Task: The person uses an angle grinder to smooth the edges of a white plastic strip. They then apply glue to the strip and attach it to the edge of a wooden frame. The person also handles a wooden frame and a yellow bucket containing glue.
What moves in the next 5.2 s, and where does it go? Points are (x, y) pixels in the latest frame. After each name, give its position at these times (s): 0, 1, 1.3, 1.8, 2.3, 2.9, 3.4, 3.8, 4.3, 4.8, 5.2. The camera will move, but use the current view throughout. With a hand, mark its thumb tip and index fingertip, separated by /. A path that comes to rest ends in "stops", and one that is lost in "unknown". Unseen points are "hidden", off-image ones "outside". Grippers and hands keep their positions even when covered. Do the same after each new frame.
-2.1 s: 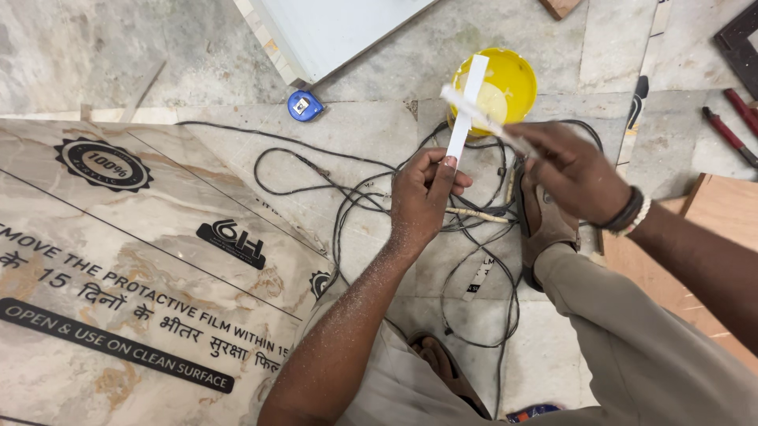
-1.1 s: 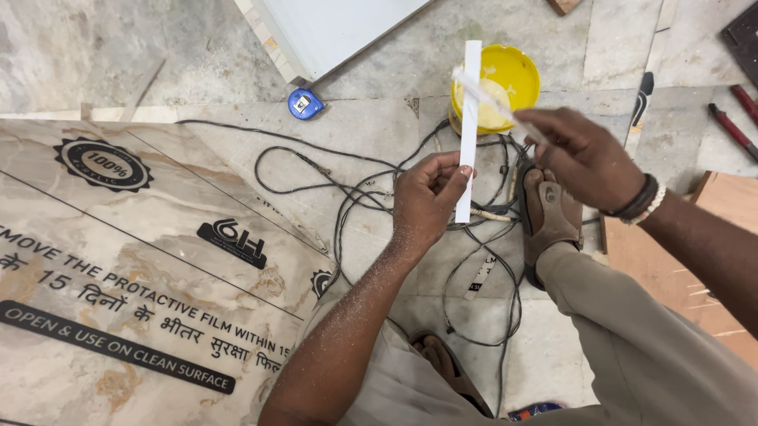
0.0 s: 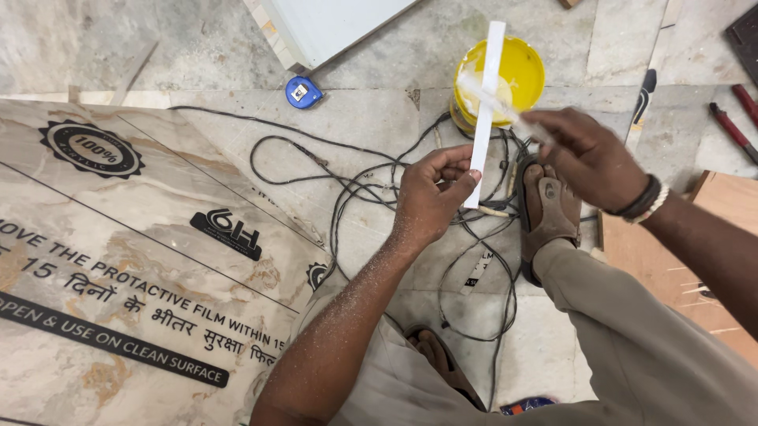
white plastic edge strip: (484, 115) (467, 98) (485, 98) (466, 89) (485, 91) (444, 81) (466, 113) (455, 150) (445, 143) (446, 145) (450, 149)
glue-smeared spreader strip: (507, 111) (507, 112) (496, 137) (530, 153) (496, 146) (576, 170) (527, 169) (512, 200) (509, 192) (544, 195) (503, 197)
left hand: (476, 175)/(473, 152) (469, 168)/(464, 153) (478, 180)/(475, 150) (465, 165)/(464, 153) (480, 180)/(478, 159) (469, 171)/(462, 145) (475, 179)/(475, 158) (445, 148)/(460, 139) (426, 138)/(443, 129) (434, 140)/(447, 130) (439, 145)/(453, 134)
right hand: (544, 151)/(528, 118) (547, 155)/(528, 117) (532, 175)/(513, 136) (567, 183)/(549, 152) (537, 180)/(513, 146) (553, 194)/(544, 166) (506, 198)/(504, 201) (505, 221)/(497, 230) (529, 215)/(505, 180) (579, 210)/(548, 183) (542, 214)/(516, 191)

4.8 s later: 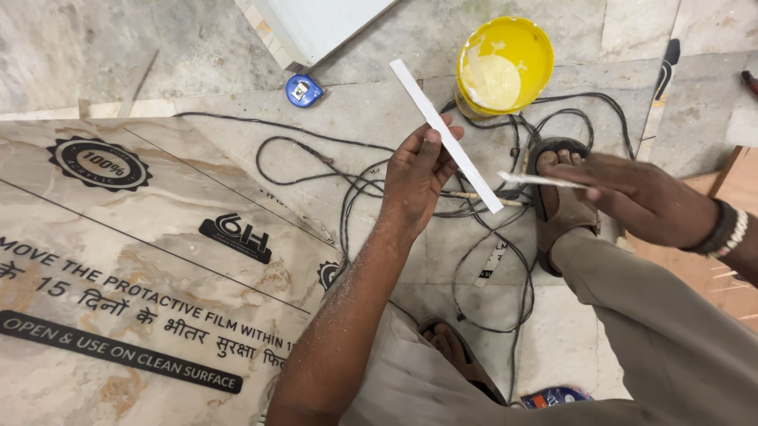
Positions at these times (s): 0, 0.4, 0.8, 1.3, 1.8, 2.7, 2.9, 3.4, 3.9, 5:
white plastic edge strip: (447, 136) (451, 140) (437, 137) (448, 141) (448, 142) (457, 150) (458, 150) (454, 149) (470, 152) (443, 139)
glue-smeared spreader strip: (554, 182) (510, 187) (520, 202) (516, 180) (524, 202) (525, 232) (519, 193) (512, 204) (551, 179) (558, 197)
left hand: (433, 133)/(448, 120) (439, 138)/(454, 124) (424, 135)/(437, 126) (434, 138)/(444, 127) (433, 139)/(446, 128) (442, 144)/(459, 134) (441, 143)/(460, 133) (439, 141)/(457, 132) (453, 148)/(468, 135) (427, 137)/(440, 125)
right hand: (592, 196)/(558, 169) (552, 204)/(523, 180) (551, 227)/(529, 197) (558, 204)/(534, 179) (557, 227)/(531, 200) (567, 240)/(538, 216) (556, 217)/(531, 190) (556, 223)/(530, 198) (556, 180)/(532, 180) (604, 210)/(577, 186)

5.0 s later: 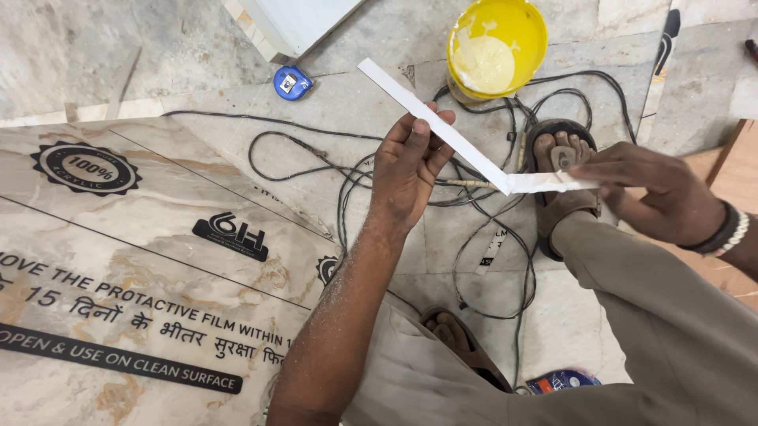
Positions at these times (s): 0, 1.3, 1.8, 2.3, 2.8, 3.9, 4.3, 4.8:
white plastic edge strip: (436, 125) (400, 189) hidden hidden outside outside outside outside
glue-smeared spreader strip: (557, 181) (569, 73) hidden hidden hidden hidden hidden hidden
left hand: (419, 125)/(433, 111) (411, 213)/(407, 195) unknown
right hand: (605, 191)/(576, 168) (668, 21)/(664, 19) unknown

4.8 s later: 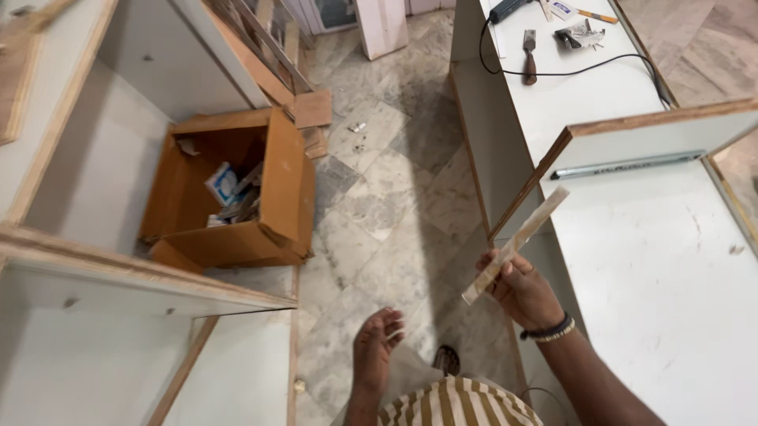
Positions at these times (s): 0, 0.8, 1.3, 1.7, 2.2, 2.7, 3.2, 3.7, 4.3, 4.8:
white plastic edge strip: (515, 245) (498, 18) outside outside outside outside outside outside outside outside
left hand: (377, 317)/(390, 310) (422, 34)/(424, 39) outside outside outside outside outside outside outside outside
right hand: (504, 267)/(489, 258) (481, 29)/(484, 27) outside outside outside outside outside outside outside outside

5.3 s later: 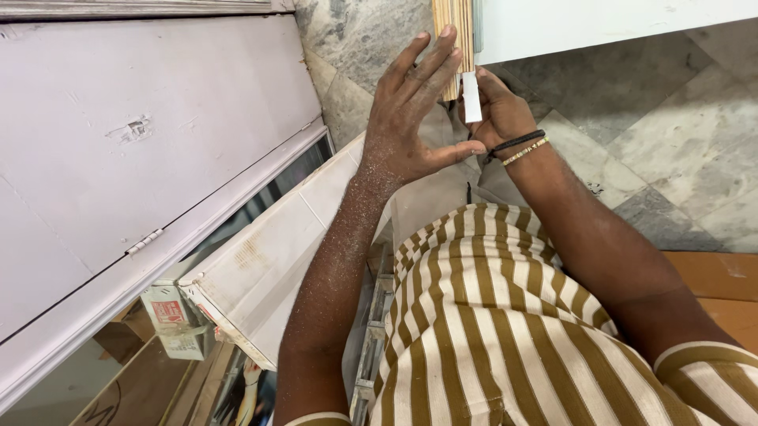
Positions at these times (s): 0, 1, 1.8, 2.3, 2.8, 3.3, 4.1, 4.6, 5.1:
white plastic edge strip: (471, 97) (474, 76) hidden hidden hidden hidden hidden hidden hidden
left hand: (487, 152)/(457, 56) (479, 84)/(471, 53) (466, 63)/(452, 15) unknown
right hand: (481, 70)/(469, 72) (487, 52)/(467, 57) (479, 55)/(492, 58) (483, 45)/(492, 24) (460, 54)/(475, 12) (470, 65)/(477, 24) (493, 34)/outside (470, 51)/outside (466, 45)/outside

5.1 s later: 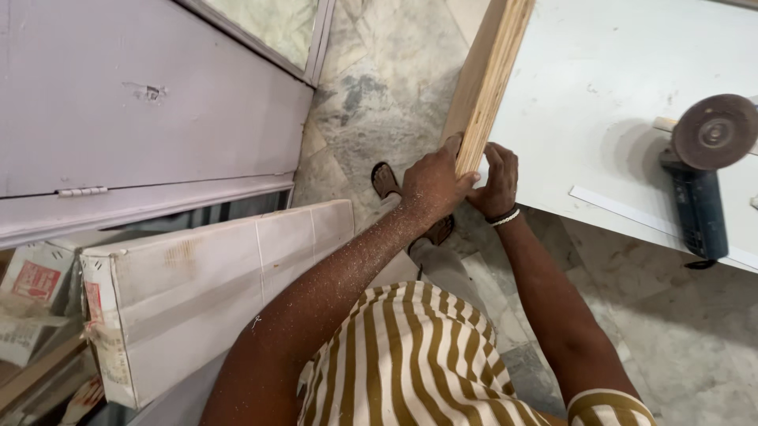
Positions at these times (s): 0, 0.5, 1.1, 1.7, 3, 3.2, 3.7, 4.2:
left hand: (478, 180)/(456, 137) (479, 180)/(456, 133) (479, 172)/(454, 128) (481, 168)/(456, 126) (434, 283)/(436, 274) (434, 234)/(423, 219) (477, 171)/(454, 159) (472, 179)/(451, 154)
right hand: (458, 169)/(485, 142) (462, 160)/(485, 130) (450, 204)/(469, 175) (427, 213)/(464, 171) (416, 279)/(427, 264) (434, 256)/(450, 234) (437, 225)/(470, 173) (425, 211)/(466, 159)

